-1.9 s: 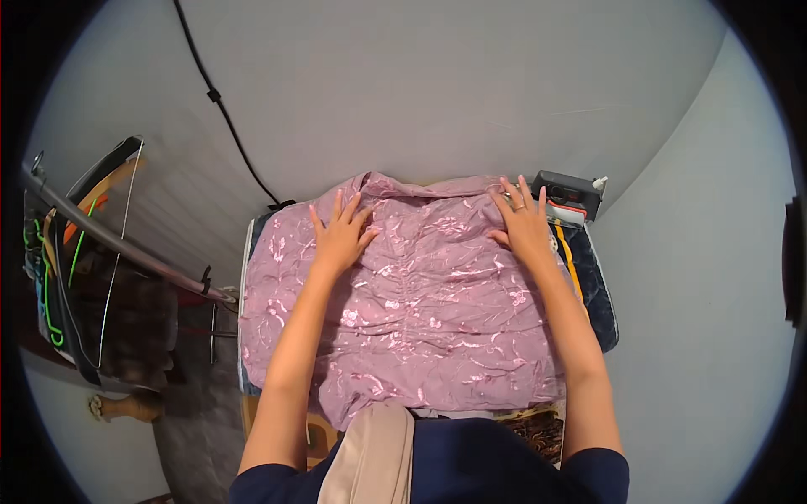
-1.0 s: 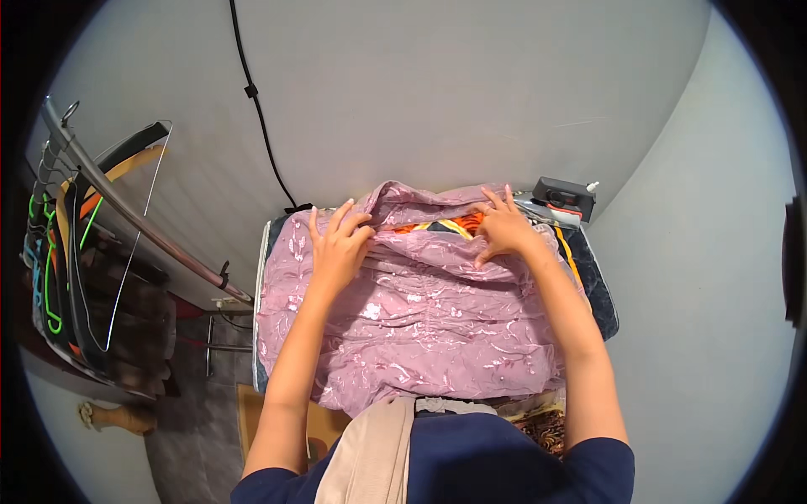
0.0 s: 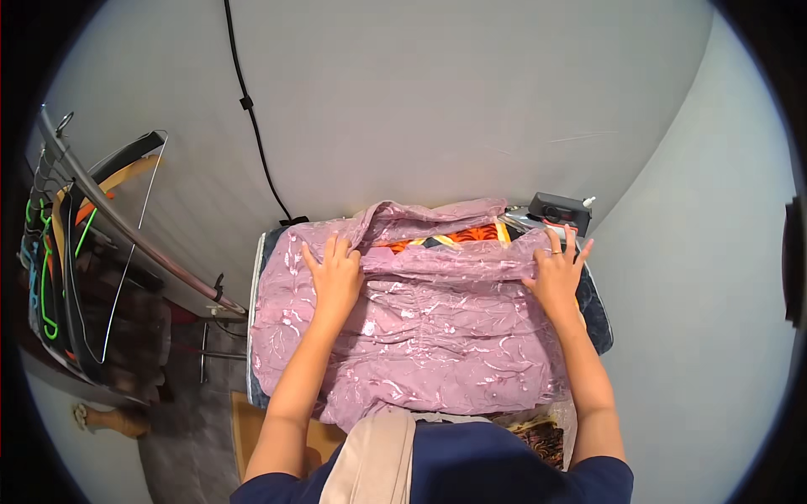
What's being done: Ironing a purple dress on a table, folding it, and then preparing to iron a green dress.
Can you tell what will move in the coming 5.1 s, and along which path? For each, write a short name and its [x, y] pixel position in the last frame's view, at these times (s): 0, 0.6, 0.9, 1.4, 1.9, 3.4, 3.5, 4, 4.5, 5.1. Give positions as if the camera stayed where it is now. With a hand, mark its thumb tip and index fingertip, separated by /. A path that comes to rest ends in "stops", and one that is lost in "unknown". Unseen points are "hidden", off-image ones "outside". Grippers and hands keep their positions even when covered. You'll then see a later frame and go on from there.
purple embroidered dress: [411, 315] [412, 318] [416, 321] [420, 329] [420, 328] [457, 327] [458, 327] [460, 333] [441, 318] [435, 319]
left hand: [353, 270]/[353, 261] [373, 268]/[369, 265] [375, 324]/[376, 320] [360, 308]/[355, 310] [331, 299]/[327, 288] [458, 295]/[469, 276] [456, 298]/[466, 278] [515, 298]/[503, 249] [511, 307]/[498, 262] [503, 304]/[491, 261]
right hand: [528, 278]/[537, 258] [521, 246]/[511, 233] [523, 323]/[507, 304] [503, 302]/[488, 276] [557, 280]/[554, 258] [559, 307]/[565, 280] [555, 306]/[555, 281] [537, 261]/[549, 252] [556, 251]/[564, 245] [558, 266]/[566, 257]

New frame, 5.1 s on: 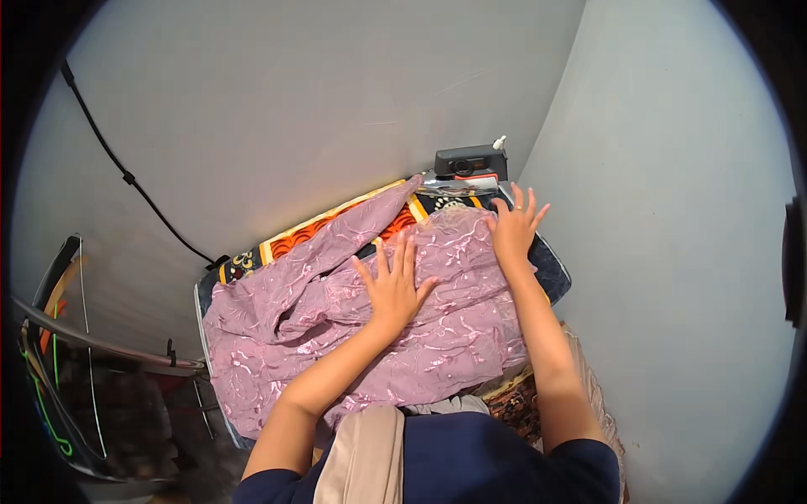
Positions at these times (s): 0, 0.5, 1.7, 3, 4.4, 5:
purple embroidered dress: [372, 315] [377, 318] [326, 343] [330, 342] [344, 349] [343, 352]
left hand: [435, 279]/[407, 240] [365, 313]/[347, 273] [250, 343]/[242, 330] [219, 354]/[217, 347] [273, 404]/[271, 397] [246, 410]/[249, 404]
right hand: [486, 220]/[492, 208] [443, 305]/[439, 261] [344, 351]/[327, 322] [325, 375]/[308, 361] [409, 337]/[405, 323] [462, 370]/[463, 360]

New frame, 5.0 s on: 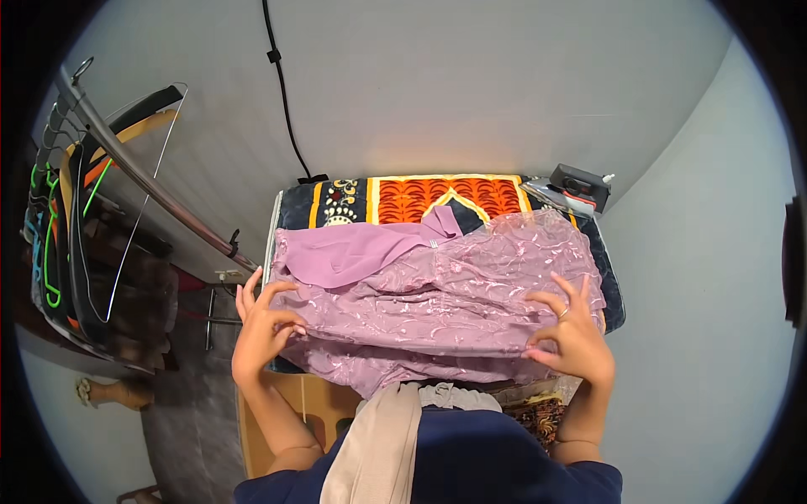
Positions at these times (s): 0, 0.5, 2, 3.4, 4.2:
left hand: [295, 327]/[304, 322] [343, 239]/[333, 236] [336, 255]/[328, 248] [410, 268]/[403, 227] [380, 268]/[380, 244]
right hand: [532, 353]/[536, 344] [541, 243]/[552, 239] [489, 263]/[490, 248] [468, 261]/[466, 227] [496, 273]/[494, 247]

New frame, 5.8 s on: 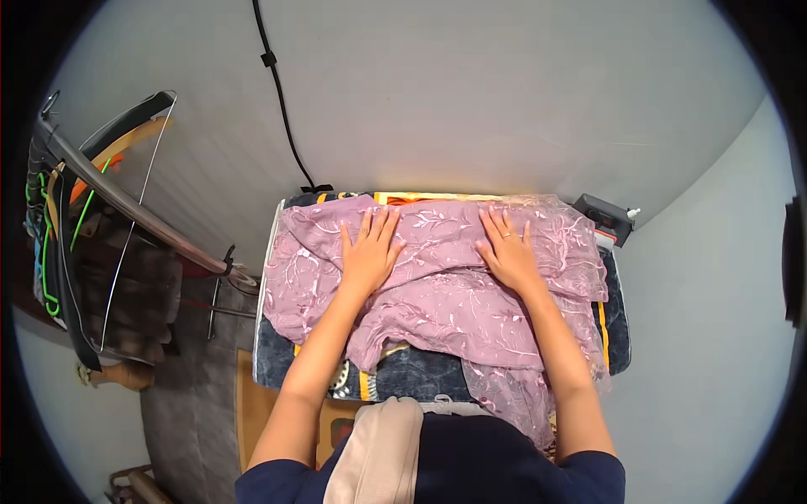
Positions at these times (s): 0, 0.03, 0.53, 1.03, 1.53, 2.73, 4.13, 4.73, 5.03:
purple embroidered dress: [439, 280] [441, 281] [440, 283] [441, 294] [445, 302] [452, 303] [442, 296] stops
left hand: [402, 244]/[394, 211] [405, 249]/[396, 215] [396, 320]/[391, 269] [351, 350]/[356, 337] [341, 370]/[353, 356] [438, 337]/[463, 323] [395, 331]/[393, 319] [401, 332]/[380, 291] [397, 339]/[381, 299]
right hand: [478, 245]/[484, 213] [478, 249]/[484, 215] [490, 315]/[502, 268] [481, 375]/[471, 360] [531, 371]/[552, 333] [484, 378]/[506, 342] [545, 348]/[554, 331] [581, 346]/[583, 335] [570, 350]/[578, 327]

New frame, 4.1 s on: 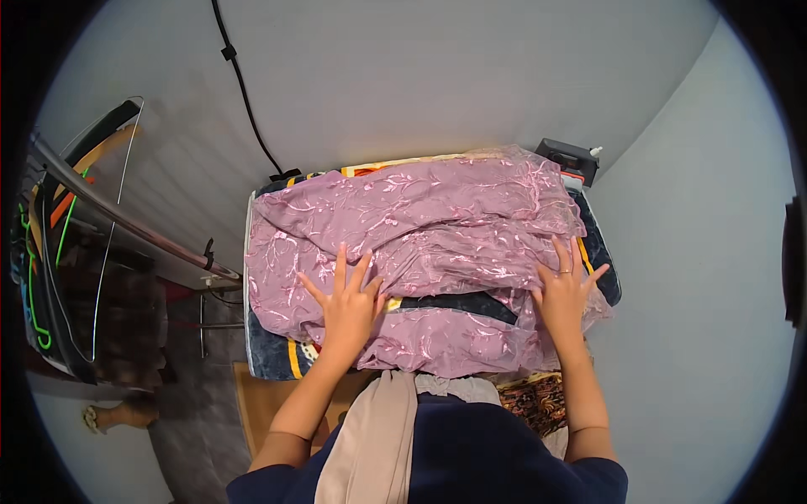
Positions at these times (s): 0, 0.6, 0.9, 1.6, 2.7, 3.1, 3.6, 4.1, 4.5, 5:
purple embroidered dress: [422, 255] [423, 254] [421, 254] [424, 251] [410, 261] [405, 262] [405, 262] [404, 258] stops
left hand: [382, 298]/[378, 286] [388, 299]/[361, 261] [386, 306]/[364, 269] [368, 316]/[367, 293] [324, 309]/[311, 284] [326, 338]/[318, 318] [322, 383]/[324, 379] [344, 348]/[323, 311] [322, 335]/[321, 326] [319, 349]/[313, 333]
right hand: [533, 291]/[538, 273] [568, 282]/[567, 271] [558, 290]/[561, 264] [585, 268]/[577, 255] [494, 309]/[499, 257] [500, 314]/[497, 263] [505, 297]/[493, 268] [502, 299]/[492, 263] [543, 283]/[533, 261] [550, 306]/[537, 275]

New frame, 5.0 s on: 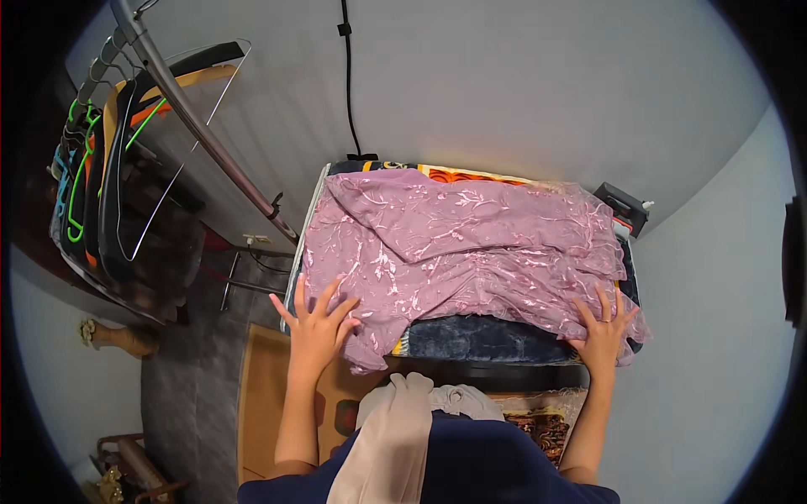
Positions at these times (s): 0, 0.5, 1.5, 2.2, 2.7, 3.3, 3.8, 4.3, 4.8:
purple embroidered dress: [462, 255] [464, 253] [471, 236] [480, 236] [474, 261] [482, 261] [487, 260] [488, 259] [480, 262]
left hand: [357, 322]/[354, 305] [376, 338]/[367, 315] [359, 232]/[359, 227] [419, 279]/[421, 249] [421, 314]/[420, 283] [442, 269]/[436, 264] [464, 265]/[451, 260] [471, 269]/[464, 250] [466, 272]/[471, 248]
right hand: [578, 339]/[574, 305] [588, 327]/[583, 311] [580, 234]/[575, 220] [548, 273]/[547, 248] [557, 318]/[557, 287] [615, 244]/[617, 239] [620, 253]/[631, 250] [582, 248]/[600, 228] [544, 262]/[559, 239]

